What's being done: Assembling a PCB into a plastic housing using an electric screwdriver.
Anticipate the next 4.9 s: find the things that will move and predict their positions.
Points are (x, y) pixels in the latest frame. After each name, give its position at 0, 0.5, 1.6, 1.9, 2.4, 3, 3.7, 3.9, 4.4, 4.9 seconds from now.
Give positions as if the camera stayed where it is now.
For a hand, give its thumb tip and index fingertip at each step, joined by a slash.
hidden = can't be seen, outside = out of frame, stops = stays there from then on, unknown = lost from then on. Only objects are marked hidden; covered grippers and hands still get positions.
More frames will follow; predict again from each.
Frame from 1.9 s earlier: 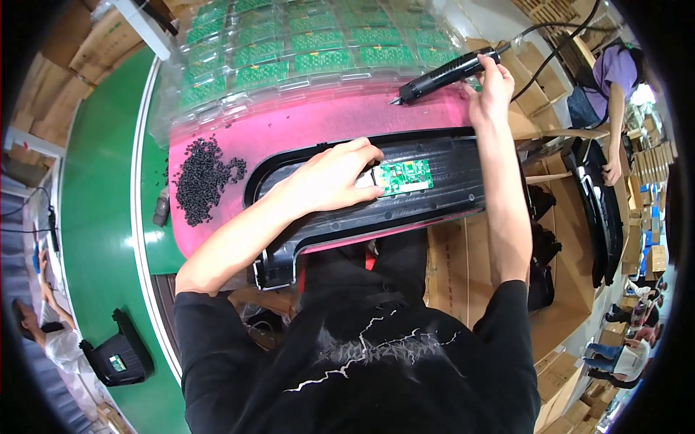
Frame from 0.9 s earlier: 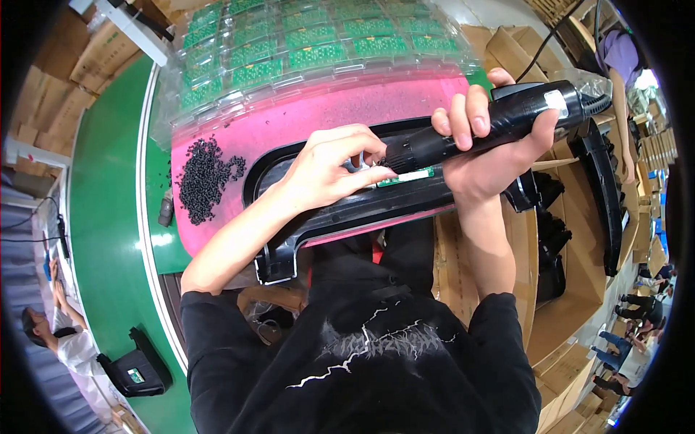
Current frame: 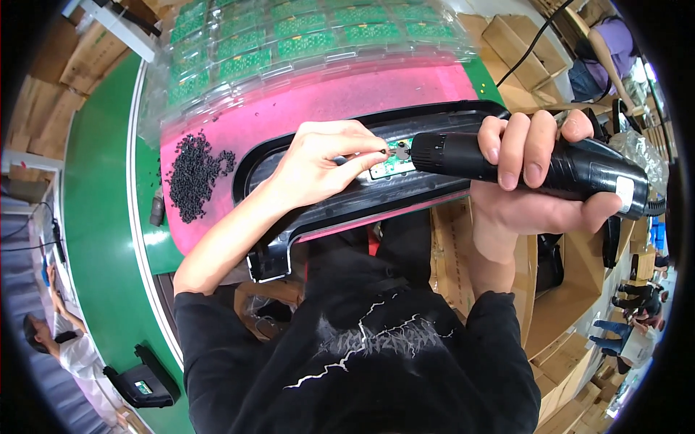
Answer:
black electric screwdriver: (527, 165) (515, 177) (479, 88) (485, 110) (485, 143) (445, 106) (433, 94) (473, 111) (488, 141) (491, 143)
left hand: (378, 157)/(386, 148) (383, 169)/(384, 163) (373, 171)/(374, 163) (372, 171)/(372, 163) (377, 169)/(376, 162) (363, 163)/(359, 155) (362, 154)/(357, 146) (372, 153)/(369, 146) (374, 161)/(372, 156) (374, 160)/(374, 154)
right hand: (622, 231)/(576, 134) (597, 262)/(556, 143) (484, 86)/(450, 72) (530, 115)/(471, 78) (582, 194)/(495, 99) (488, 106)/(422, 79) (461, 89)/(408, 73) (560, 132)/(463, 72) (584, 186)/(497, 99) (588, 199)/(503, 99)

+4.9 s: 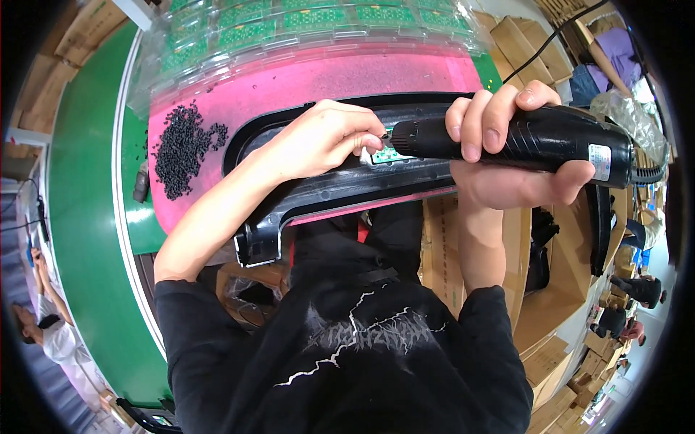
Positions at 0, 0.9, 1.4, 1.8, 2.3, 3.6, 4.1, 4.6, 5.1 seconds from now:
black electric screwdriver: (513, 138) (472, 125) (464, 132) (508, 154) (529, 127) (517, 135) (512, 166) (531, 137) (518, 128)
left hand: (379, 143)/(378, 137) (372, 109)/(362, 107) (373, 139)/(366, 129) (378, 157)/(375, 142) (369, 151)/(378, 120) (362, 152)/(372, 128) (380, 164)/(378, 149) (367, 161)/(381, 121) (364, 160)/(375, 132)
right hand: (601, 208)/(532, 95) (487, 141)/(436, 90) (485, 154)/(417, 103) (582, 228)/(512, 111) (578, 143)/(513, 91) (555, 147)/(498, 98) (582, 235)/(526, 126) (574, 152)/(521, 104) (547, 128)/(505, 99)

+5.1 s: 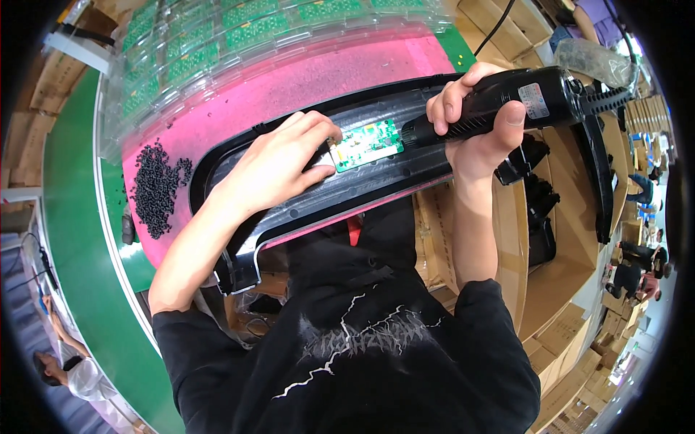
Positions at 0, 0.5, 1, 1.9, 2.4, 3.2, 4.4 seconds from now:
black electric screwdriver: (491, 106) (469, 82) (414, 52) (407, 50) stops
black plastic housing: (345, 159) (345, 159) (342, 167) (90, 284) (132, 381) stops
green circuit board: (367, 145) (367, 145) (363, 156) (73, 296) (131, 389) stops
black plastic housing: hidden hidden hidden (601, 152) (631, 122) (383, 172) (364, 168)
left hand: (327, 169)/(333, 138) (303, 133)/(301, 107) (245, 182)/(232, 174) (112, 330)/(106, 320) (104, 305)/(88, 305) (297, 161)/(289, 138) (276, 163)/(269, 137)
right hand: (517, 107)/(465, 78) (486, 89)/(432, 65) (481, 56)/(470, 53) (597, 159)/(604, 154) (632, 151)/(639, 150) (310, 31)/(296, 15) outside

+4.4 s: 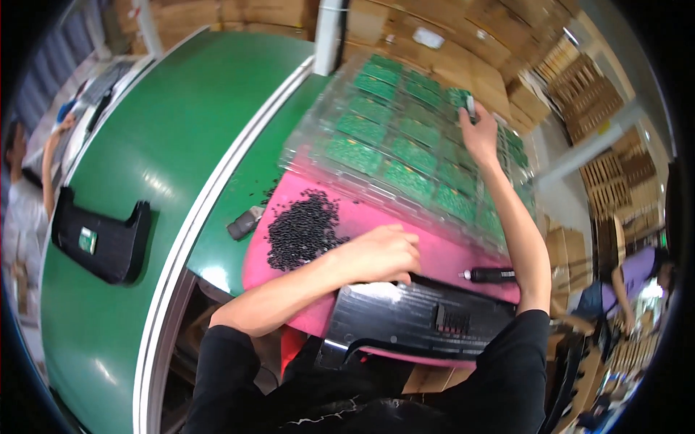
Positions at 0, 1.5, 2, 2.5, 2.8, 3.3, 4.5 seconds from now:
black electric screwdriver: (495, 276) (495, 276) (495, 276) (495, 276) (504, 258) (524, 296) (531, 355)
black plastic housing: (424, 320) (413, 302) stops
green circuit board: (469, 106) (444, 315) (443, 313) (441, 306) stops
left hand: (405, 288)/(411, 270) (421, 324)/(438, 299) (420, 324)/(438, 297) (327, 236)/(348, 219) (330, 229)/(340, 223) (409, 258)/(415, 249) (450, 302)/(462, 299)
right hand: (464, 113)/(463, 105) (455, 335)/(471, 312) (454, 332)/(470, 308) (522, 279)/(535, 261) (528, 243)/(543, 242) (560, 275)/(543, 258) (543, 408)/(555, 349)

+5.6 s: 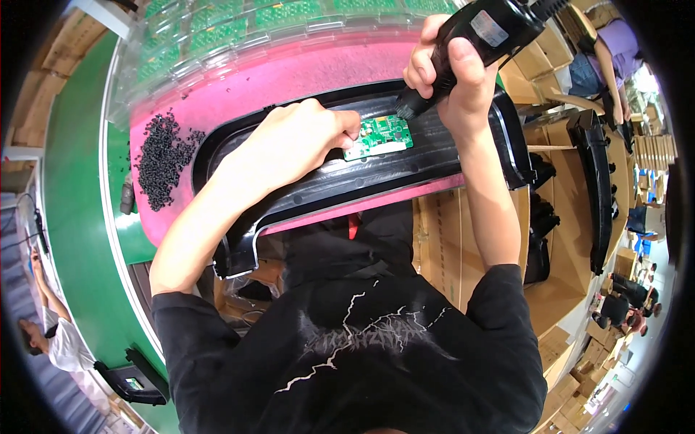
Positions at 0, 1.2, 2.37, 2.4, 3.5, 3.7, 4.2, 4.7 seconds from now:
black electric screwdriver: (472, 46) (485, 81) (474, 99) (480, 103) (445, 118) (440, 119) (410, 127) (424, 122)
left hand: (345, 140)/(343, 135) (323, 108)/(337, 98) (342, 122)/(337, 108) (344, 123)/(339, 109) (350, 130)/(341, 122) (352, 115)/(337, 113) (346, 128)/(342, 111) (348, 134)/(338, 124)
right hand: (453, 41)/(425, 33) (556, 78)/(472, 35) (577, 140)/(446, 41) (586, 159)/(458, 45) (500, 137)/(405, 88) (478, 144)/(395, 95) (385, 185)/(351, 113) (406, 164)/(362, 100)

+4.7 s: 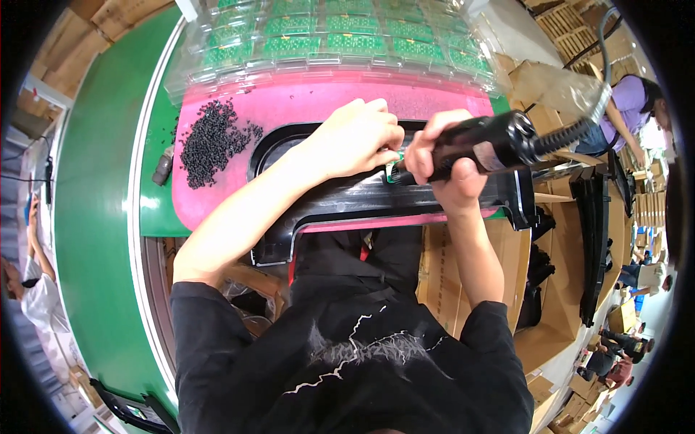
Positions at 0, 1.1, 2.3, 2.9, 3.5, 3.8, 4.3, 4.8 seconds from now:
black electric screwdriver: (467, 149) (520, 147) (491, 119) stops
black plastic housing: (389, 177) (389, 177) (392, 177) (121, 113) (72, 265) (66, 287) stops
green circuit board: (400, 167) (400, 167) (401, 175) (100, 122) (64, 284) (61, 300) stops
black plastic housing: hidden hidden hidden (594, 235) (614, 190) (456, 209) (416, 195) (393, 205)
left hand: (394, 157)/(386, 147) (394, 148)/(401, 132) (302, 145)/(288, 132) (145, 274)/(132, 258) (79, 270)/(87, 256) (204, 189)/(204, 161) (333, 159)/(334, 141) (341, 162)/(339, 147)
right hand: (465, 165)/(429, 124) (531, 144)/(497, 123) (572, 150)/(567, 133) (594, 242)/(599, 244) (616, 235)/(624, 233) (492, 250)/(488, 240) outside outside

